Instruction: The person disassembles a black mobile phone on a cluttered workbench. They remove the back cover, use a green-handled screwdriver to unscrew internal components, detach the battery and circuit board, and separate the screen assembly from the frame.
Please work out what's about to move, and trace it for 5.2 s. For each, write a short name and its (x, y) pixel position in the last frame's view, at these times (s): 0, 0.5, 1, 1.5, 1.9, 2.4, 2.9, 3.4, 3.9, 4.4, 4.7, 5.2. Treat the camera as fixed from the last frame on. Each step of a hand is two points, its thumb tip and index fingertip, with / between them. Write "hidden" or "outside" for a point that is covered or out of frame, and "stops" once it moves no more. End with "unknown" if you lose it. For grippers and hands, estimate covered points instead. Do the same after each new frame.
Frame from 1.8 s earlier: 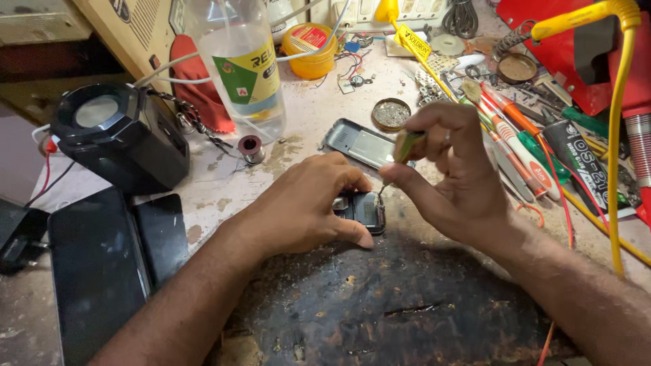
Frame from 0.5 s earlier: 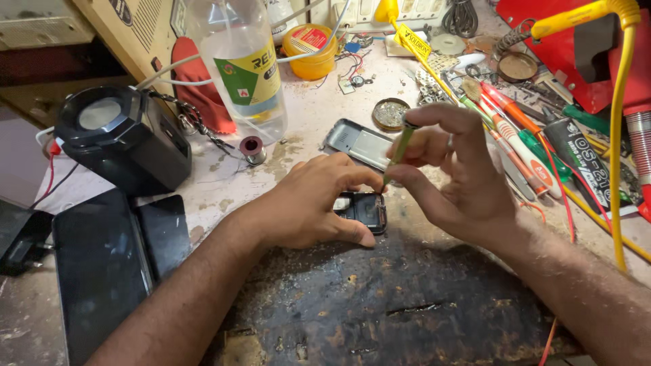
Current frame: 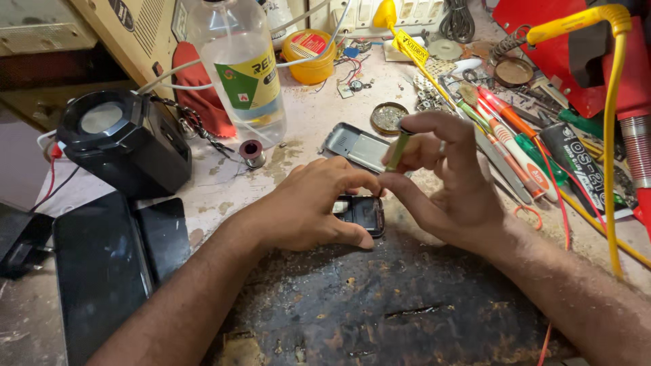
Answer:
black keypad mobile phone: (356, 213) (356, 214) (356, 212) (356, 211) (356, 212) (359, 211) (358, 199) (363, 193) (362, 192) (357, 194) (355, 193) (347, 196)
green-handled screwdriver: (398, 153) (393, 154) (492, 101) (521, 98) (510, 102) (420, 156) (397, 175) (394, 161) (394, 160) (405, 145) (417, 149) (436, 104)
orange test probe with cable: (514, 118) (514, 118) (481, 103) (507, 108) (464, 140) (438, 139) stops
left hand: (367, 247)/(375, 192) (369, 244)/(376, 186) (370, 243)/(376, 199) (371, 246)/(379, 195) (370, 247)/(375, 196) (369, 240)/(365, 180) (367, 230)/(356, 158) (370, 216)/(368, 131) (371, 215)/(366, 129) (369, 218)/(361, 147) (366, 213)/(358, 158) (358, 236)/(345, 174)
right hand: (383, 185)/(408, 122) (383, 189)/(405, 128) (497, 121)/(494, 114) (507, 119)/(525, 116) (481, 115)/(498, 122) (403, 177)/(398, 171) (381, 193)/(378, 183) (378, 178)/(380, 180) (379, 175)/(382, 177) (394, 148)/(404, 150) (405, 155)/(411, 154) (424, 129)/(418, 114)

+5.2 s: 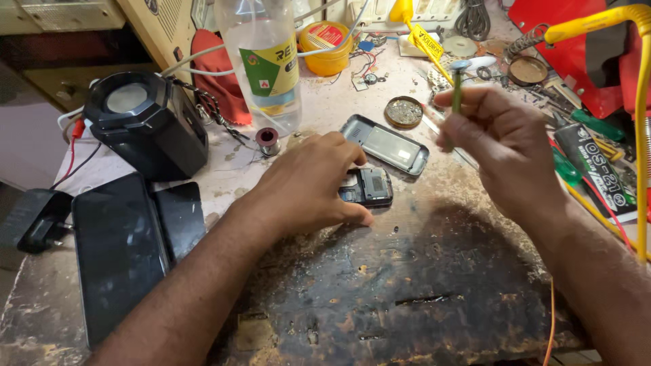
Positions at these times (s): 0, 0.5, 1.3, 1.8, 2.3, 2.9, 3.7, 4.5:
black keypad mobile phone: (361, 187) (364, 188) (363, 188) (362, 188) (368, 188) (366, 188) (388, 168) (387, 164)
green-handled screwdriver: (457, 97) (416, 145) (411, 150) (403, 157) (407, 155) (411, 153) (470, 128) (471, 125)
left hand: (371, 227)/(359, 164) (370, 219)/(380, 179) (374, 219)/(382, 178) (372, 216)/(383, 184) (373, 216)/(389, 191) (382, 216)/(387, 184) (383, 178)/(376, 165) (382, 172)/(380, 154)
right hand: (443, 122)/(438, 106) (411, 170)/(434, 112) (399, 174)/(423, 123) (407, 173)/(421, 122) (406, 184)/(426, 129) (397, 188)/(420, 122) (441, 133)/(437, 136) (444, 130)/(427, 144)

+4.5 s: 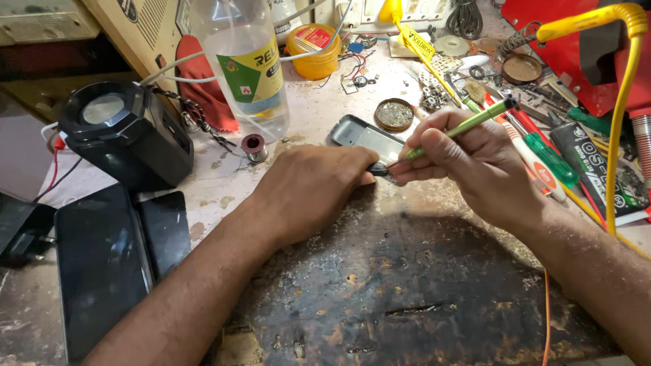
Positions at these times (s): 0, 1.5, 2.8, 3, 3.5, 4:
black keypad mobile phone: (376, 170) (389, 169) (364, 192) (367, 177) (363, 149) (355, 144)
green-handled screwdriver: (460, 129) (468, 121) (465, 94) (445, 112) (416, 122) (416, 122)
left hand: (371, 179)/(369, 160) (383, 183)/(368, 175) (362, 222)/(353, 173) (379, 207)/(364, 151) (376, 133)/(350, 95) (357, 120)/(334, 100)
right hand: (433, 135)/(416, 149) (415, 145)/(416, 138) (431, 137)/(447, 98) (427, 155)/(450, 104) (426, 157)/(435, 131) (399, 195)/(399, 144)

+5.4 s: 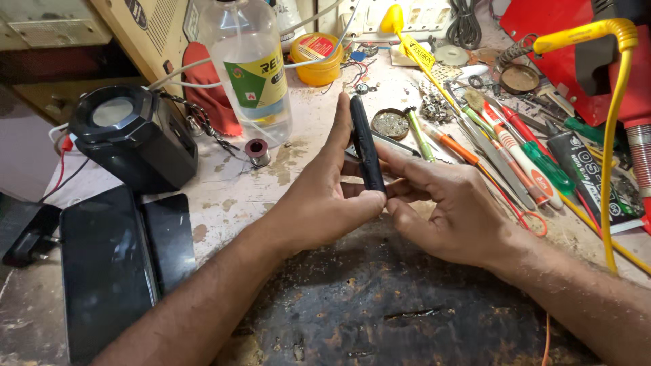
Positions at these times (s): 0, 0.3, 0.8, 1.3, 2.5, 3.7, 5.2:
black keypad mobile phone: (366, 148) (366, 150) (360, 143) (368, 142) (374, 150) (366, 147) (368, 167)
left hand: (376, 197)/(335, 96) (377, 198)/(332, 95) (373, 168)/(328, 88) (377, 164)/(320, 113) (382, 160)/(359, 118) (382, 198)/(327, 92) (373, 177)/(351, 99)
right hand: (396, 203)/(377, 138) (394, 206)/(375, 140) (393, 195)/(382, 139) (404, 181)/(406, 116) (419, 170)/(412, 149) (392, 201)/(419, 161) (391, 211)/(389, 166)

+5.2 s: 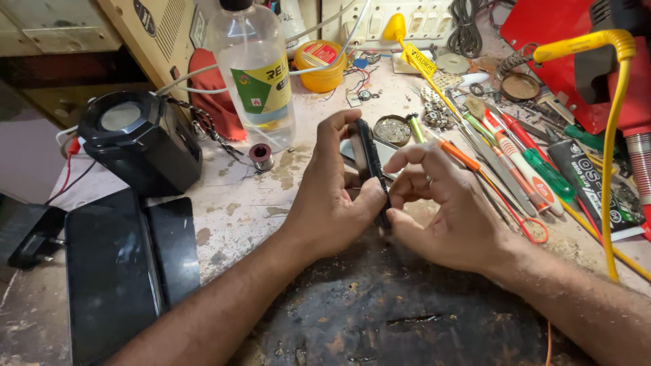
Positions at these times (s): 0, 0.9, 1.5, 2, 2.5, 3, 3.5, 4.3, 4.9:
black keypad mobile phone: (370, 171) (372, 175) (371, 179) (371, 181) (349, 131) (383, 143) (391, 164) (384, 164) (380, 166)
left hand: (375, 182)/(354, 105) (367, 168)/(360, 116) (364, 159)/(360, 113) (355, 142)/(359, 119) (353, 131)/(301, 85) (387, 161)/(347, 143) (400, 178)/(395, 129) (385, 176)/(383, 134) (370, 145)/(380, 134)
right hand: (392, 215)/(391, 171) (392, 217)/(389, 175) (388, 221)/(391, 178) (388, 216)/(391, 171) (404, 182)/(404, 136) (429, 151)/(420, 104) (417, 191)/(446, 108) (386, 196)/(423, 122) (380, 195)/(387, 137)

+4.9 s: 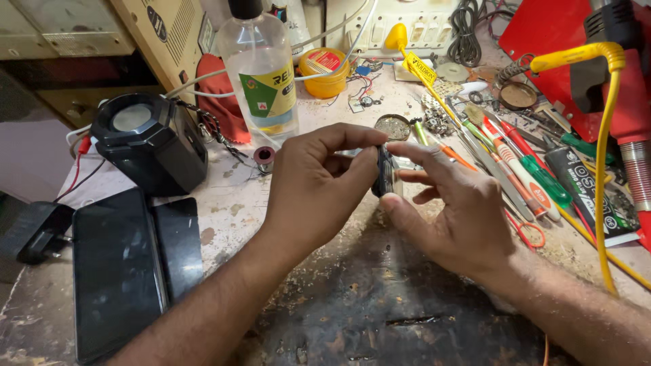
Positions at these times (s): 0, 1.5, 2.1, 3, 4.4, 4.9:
black keypad mobile phone: (384, 171) (397, 193) (411, 186) (396, 201) (355, 184) (378, 156)
left hand: (374, 150)/(384, 139) (377, 195)/(368, 118) (385, 226)/(414, 156) (382, 226)/(395, 133) (332, 130)/(341, 126) (391, 214)/(356, 95)
right hand: (384, 198)/(391, 143) (384, 242)/(418, 120) (396, 241)/(447, 97) (375, 276)/(434, 119) (362, 253)/(361, 168) (390, 228)/(388, 145)

